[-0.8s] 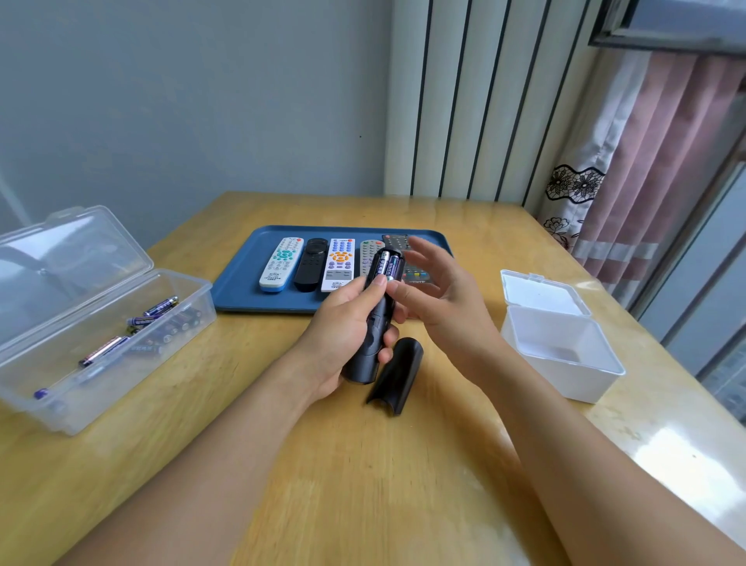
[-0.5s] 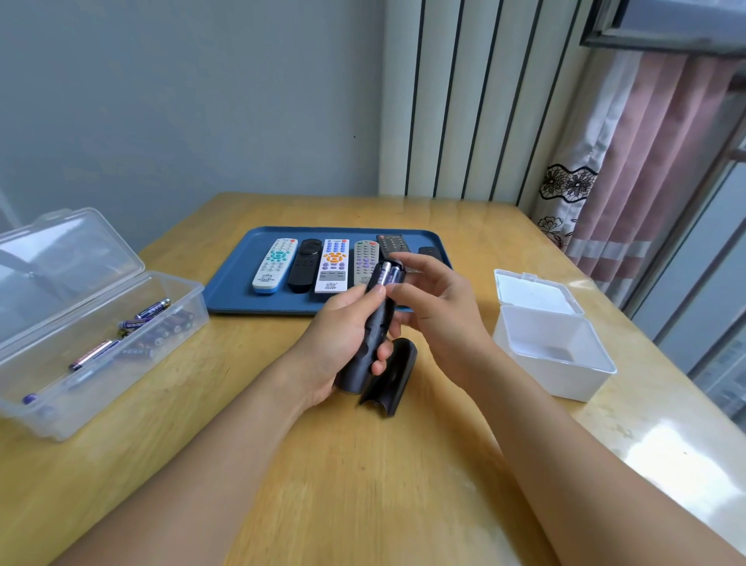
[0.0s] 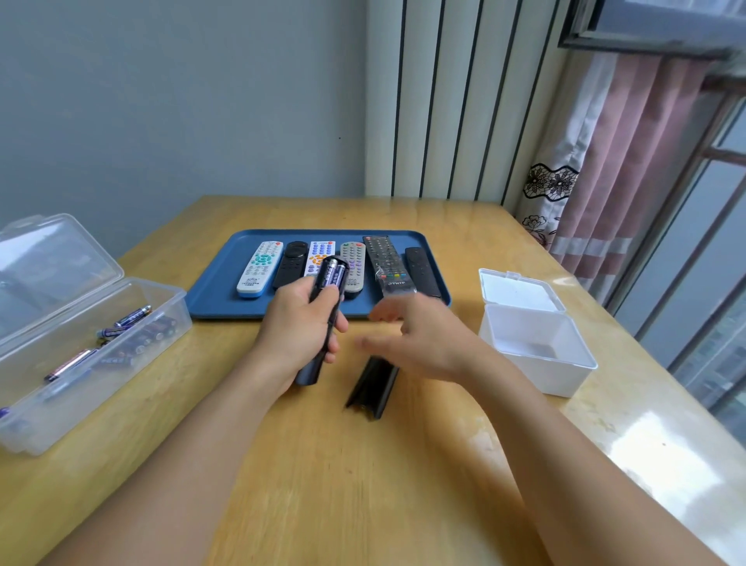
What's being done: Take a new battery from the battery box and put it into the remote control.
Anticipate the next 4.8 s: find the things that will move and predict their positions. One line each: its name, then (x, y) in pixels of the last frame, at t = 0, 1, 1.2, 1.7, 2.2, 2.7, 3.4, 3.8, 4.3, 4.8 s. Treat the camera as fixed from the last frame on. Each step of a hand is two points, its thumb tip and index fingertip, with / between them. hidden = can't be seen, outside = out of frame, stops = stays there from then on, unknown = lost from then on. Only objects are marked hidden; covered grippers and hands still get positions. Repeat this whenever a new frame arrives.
slim black remote control: (322, 321) (363, 328) (364, 325) (365, 323) (365, 330) (375, 315) (364, 318) (360, 319) (357, 300) (342, 304)
black battery cover: (374, 384) (379, 298) (377, 296) (374, 293) (378, 301) (391, 287) (374, 295) (374, 297) (375, 273) (344, 285)
left hand: (330, 290)/(338, 302) (353, 272)/(399, 310) (354, 279)/(404, 294) (365, 297)/(402, 298) (369, 294)/(398, 302) (360, 279)/(404, 295) (340, 277)/(389, 306) (355, 305)/(374, 331) (352, 283)/(378, 304) (327, 284)/(354, 307)
right hand: (354, 342)/(369, 320) (364, 320)/(388, 241) (360, 322)/(384, 243) (364, 317)/(383, 242) (359, 336)/(381, 244) (371, 312)/(406, 230) (359, 315)/(386, 238) (350, 323)/(380, 249) (358, 297)/(384, 244) (361, 277)/(365, 257)

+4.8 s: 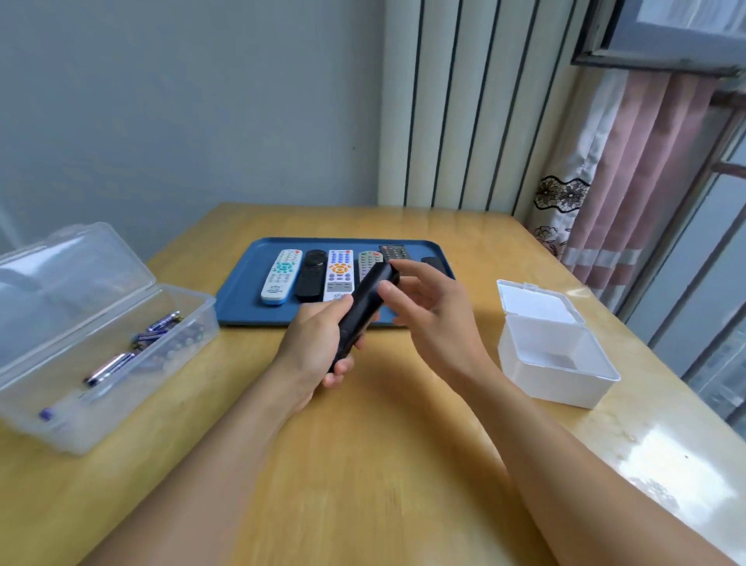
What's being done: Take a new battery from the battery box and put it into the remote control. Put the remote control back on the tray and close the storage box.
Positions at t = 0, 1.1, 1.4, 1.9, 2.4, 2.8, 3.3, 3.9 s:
slim black remote control: (360, 312) (239, 286) (250, 274) stops
clear plastic battery box: (107, 356) (107, 356) (147, 354) (350, 359) (352, 359) (413, 347) (389, 353) (421, 353)
small white lidded box: (555, 351) (555, 351) (555, 351) (555, 351) (555, 351) (537, 345) (538, 365) (552, 332)
left hand: (350, 293)/(375, 316) outside outside/(64, 280) (354, 318)/(356, 323) (386, 390)/(359, 307) (471, 354)/(425, 291) (536, 363)/(531, 321) (427, 397)/(370, 303)
right hand: (384, 286)/(387, 266) (217, 263)/(235, 286) (231, 302)/(234, 275) (469, 331)/(415, 315) (377, 355)/(371, 316) (559, 321)/(562, 323) (552, 382)/(529, 327) (543, 351)/(557, 301)

